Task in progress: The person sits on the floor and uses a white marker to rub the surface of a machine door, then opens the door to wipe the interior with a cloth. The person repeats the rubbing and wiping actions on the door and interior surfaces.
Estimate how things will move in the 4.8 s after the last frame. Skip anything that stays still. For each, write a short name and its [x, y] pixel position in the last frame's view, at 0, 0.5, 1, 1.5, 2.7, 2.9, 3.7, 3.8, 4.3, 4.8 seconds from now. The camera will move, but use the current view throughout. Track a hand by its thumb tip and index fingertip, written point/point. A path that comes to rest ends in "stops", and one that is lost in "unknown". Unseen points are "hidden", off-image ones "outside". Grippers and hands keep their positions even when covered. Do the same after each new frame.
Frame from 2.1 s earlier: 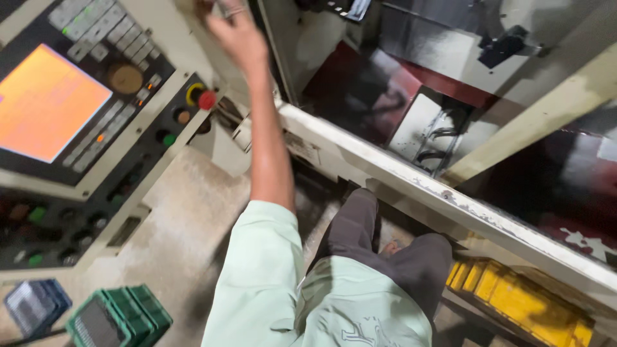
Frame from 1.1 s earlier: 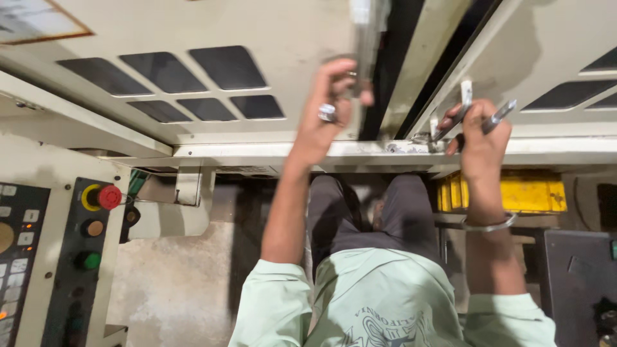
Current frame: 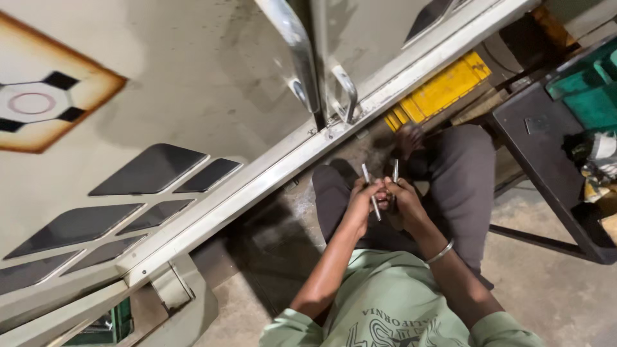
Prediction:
short steel rod: [371, 192] [493, 179] [390, 178] [446, 149] [608, 167] [548, 155] [389, 211] [385, 213] [378, 219] [389, 247]
short steel rod: [394, 180] [508, 174] [398, 177] [458, 147] outside [561, 153] [396, 210] [392, 211] [385, 211] [398, 238]
small flat metal gauge: [536, 125] [536, 125] [536, 125] [536, 125] [499, 91] [457, 130] [377, 216] [375, 217] [362, 212] [346, 202]
left hand: [377, 182]/[374, 176] [355, 163]/[362, 163] [361, 158]/[369, 159] [405, 146]/[412, 143] [506, 84]/[496, 82] [454, 119]/[463, 128] [378, 196]/[378, 187] [378, 197]/[378, 187] [362, 191]/[363, 183] [345, 181]/[342, 175]
right hand: [388, 181]/[384, 184] [473, 192]/[464, 180] [396, 178]/[386, 178] [442, 136]/[439, 131] [610, 171]/[596, 160] [561, 148]/[537, 151] [384, 219]/[390, 216] [381, 218]/[389, 216] [371, 216]/[378, 217] [392, 248]/[395, 238]

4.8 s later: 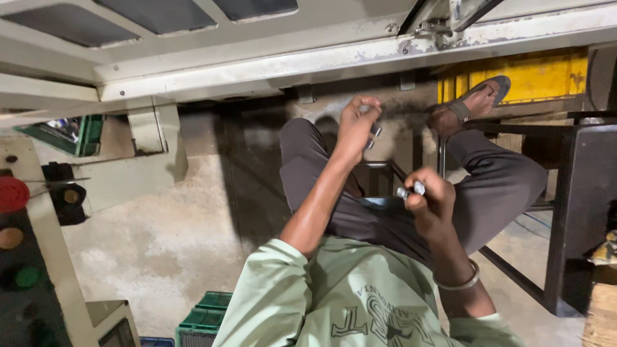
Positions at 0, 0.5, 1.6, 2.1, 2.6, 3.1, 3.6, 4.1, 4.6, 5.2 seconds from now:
left sliding machine door with windows and long handle: [202, 34] [202, 34] [202, 34] [202, 34] [202, 34] [202, 34] [202, 34] [202, 34] [202, 34] outside
right sliding machine door with windows and short handle: [501, 9] [501, 9] [501, 9] [501, 9] [501, 9] [501, 9] [501, 9] [501, 9] [501, 9] outside
short steel rod: [404, 193] [396, 159] [408, 155] outside outside outside outside hidden hidden hidden
short steel rod: [418, 188] [409, 155] [417, 152] outside outside outside outside hidden hidden hidden
small flat metal gauge: [371, 133] [386, 151] [394, 155] [422, 144] [541, 171] [573, 179] [577, 160] [577, 160] [577, 160] hidden
left hand: [382, 111]/[383, 103] [408, 126]/[410, 127] [417, 136]/[417, 133] [455, 124]/[451, 126] [582, 181]/[596, 169] outside outside [484, 75]/[475, 52] outside outside
right hand: [410, 194]/[412, 187] [391, 159]/[387, 158] [401, 161]/[408, 151] outside outside outside outside outside outside outside

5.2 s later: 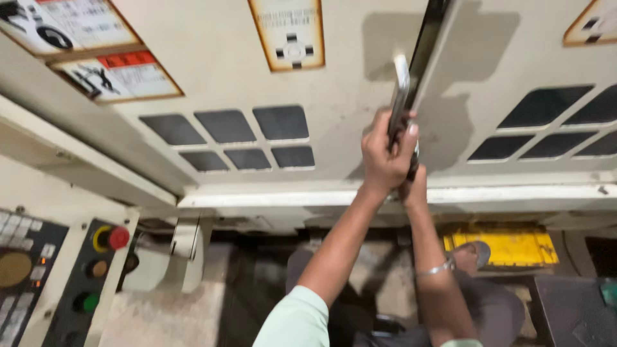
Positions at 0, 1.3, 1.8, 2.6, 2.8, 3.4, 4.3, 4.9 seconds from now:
left sliding machine door with windows and long handle: [241, 96] [211, 34] [207, 35] [211, 31] stops
right sliding machine door with windows and short handle: [525, 96] [601, 35] [608, 31] [606, 41] [603, 39] [601, 47] stops
left hand: [412, 126]/[409, 115] [417, 126]/[413, 110] [417, 127]/[413, 109] [413, 132]/[403, 103] stops

